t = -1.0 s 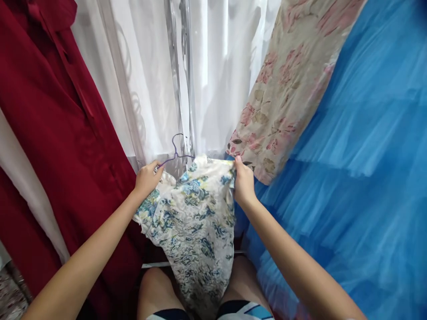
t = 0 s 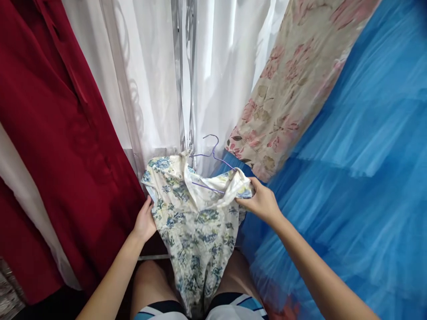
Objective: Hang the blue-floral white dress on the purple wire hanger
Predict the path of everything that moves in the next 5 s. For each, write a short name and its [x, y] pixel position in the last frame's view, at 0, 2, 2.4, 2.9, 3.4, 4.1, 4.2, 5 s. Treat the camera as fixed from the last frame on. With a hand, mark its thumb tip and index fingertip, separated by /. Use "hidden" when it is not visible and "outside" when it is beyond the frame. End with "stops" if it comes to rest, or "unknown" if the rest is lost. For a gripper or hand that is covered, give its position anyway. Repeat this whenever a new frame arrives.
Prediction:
blue-floral white dress: [197, 227] [183, 232] [199, 216] [195, 217] [201, 222] [202, 220] [211, 225] [214, 270]
purple wire hanger: [211, 167] [203, 167] stops
left hand: [158, 196]/[173, 201] [159, 258]/[153, 249] [209, 258]/[208, 256] [206, 250]/[207, 253] [192, 194]/[193, 184] [160, 191]/[162, 197] [176, 200]/[176, 204] [205, 256]/[208, 258]
right hand: [238, 198]/[243, 183] [211, 240]/[214, 251] [206, 252]/[210, 261] [202, 172]/[201, 179] [203, 177]/[204, 183] [213, 205]/[214, 209] [225, 206]/[225, 211] [217, 238]/[216, 246]

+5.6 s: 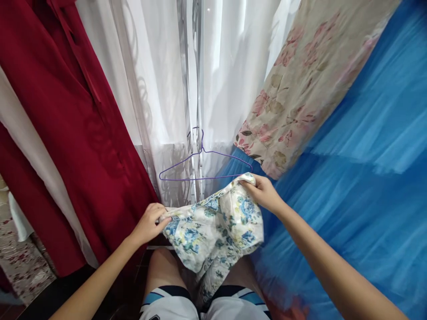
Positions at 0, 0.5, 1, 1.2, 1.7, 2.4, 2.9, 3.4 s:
blue-floral white dress: [215, 236] [188, 215] [193, 212] [200, 212] [219, 217] [201, 214] [196, 208] [205, 217]
purple wire hanger: [204, 164] [204, 164] [204, 164] [204, 164] [204, 164] [204, 164] [200, 148] [209, 151]
left hand: [169, 218]/[168, 220] [156, 178]/[159, 178] [181, 169]/[181, 169] [180, 170]/[180, 172] [173, 167]/[177, 171] [155, 174]/[155, 177] [128, 160]/[121, 161] [169, 155]/[171, 150]
right hand: [241, 183]/[238, 185] [220, 180]/[223, 186] [238, 181]/[234, 172] [245, 168]/[242, 164] unknown

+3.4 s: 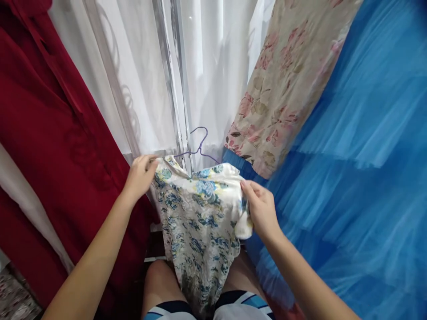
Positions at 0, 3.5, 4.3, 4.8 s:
blue-floral white dress: [199, 227] [180, 232] [185, 223] [184, 226]
purple wire hanger: [198, 157] [177, 173] stops
right hand: [241, 184]/[240, 197] [201, 244]/[206, 258] [192, 222]/[195, 232] [185, 182]/[187, 189]

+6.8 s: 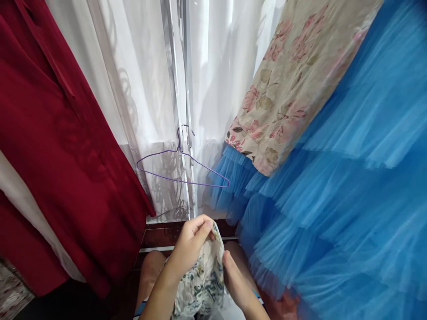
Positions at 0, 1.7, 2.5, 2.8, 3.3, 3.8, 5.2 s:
blue-floral white dress: [202, 276] [230, 230] [188, 214] [187, 202] [183, 221] [140, 244] [183, 219]
purple wire hanger: [181, 165] [181, 165] [181, 165] [181, 165] [174, 156] [126, 170] [184, 164]
left hand: [210, 220]/[214, 232] [193, 249]/[195, 250] [134, 195]/[140, 194] [141, 158]/[147, 154] [154, 160]/[154, 164] [143, 151]/[146, 167] [174, 241]/[171, 233]

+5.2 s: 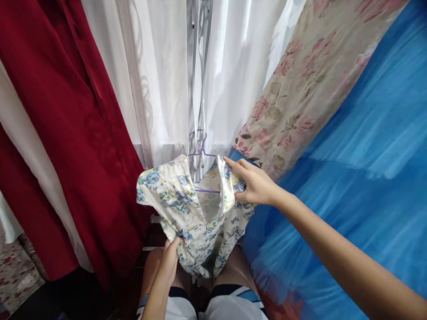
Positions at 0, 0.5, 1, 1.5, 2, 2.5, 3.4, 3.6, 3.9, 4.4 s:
blue-floral white dress: [195, 216] [195, 218] [198, 217] [207, 206] [202, 211] [206, 215] [226, 210] [233, 205] [231, 209] [238, 294]
left hand: [184, 237]/[181, 230] [189, 256]/[184, 243] [192, 258]/[187, 244] [209, 248]/[210, 252] [207, 251]/[212, 248] [206, 168]/[207, 171] [217, 208]/[220, 210] [240, 221]/[241, 204] [215, 228]/[208, 209] [225, 281]/[227, 288]
right hand: [235, 190]/[225, 157] [202, 242]/[205, 246] [209, 241]/[210, 253] [208, 244]/[211, 257] [212, 165]/[210, 171] [211, 179]/[213, 187] [219, 236]/[224, 214] unknown

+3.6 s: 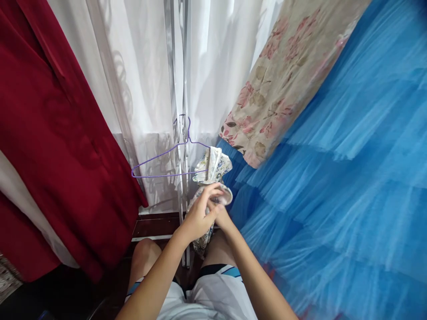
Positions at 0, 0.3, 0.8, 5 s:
blue-floral white dress: [213, 191] [214, 196] [217, 271] [176, 203]
left hand: [220, 205]/[221, 190] [198, 214]/[191, 197] [207, 260]/[209, 266] [173, 238]/[175, 229]

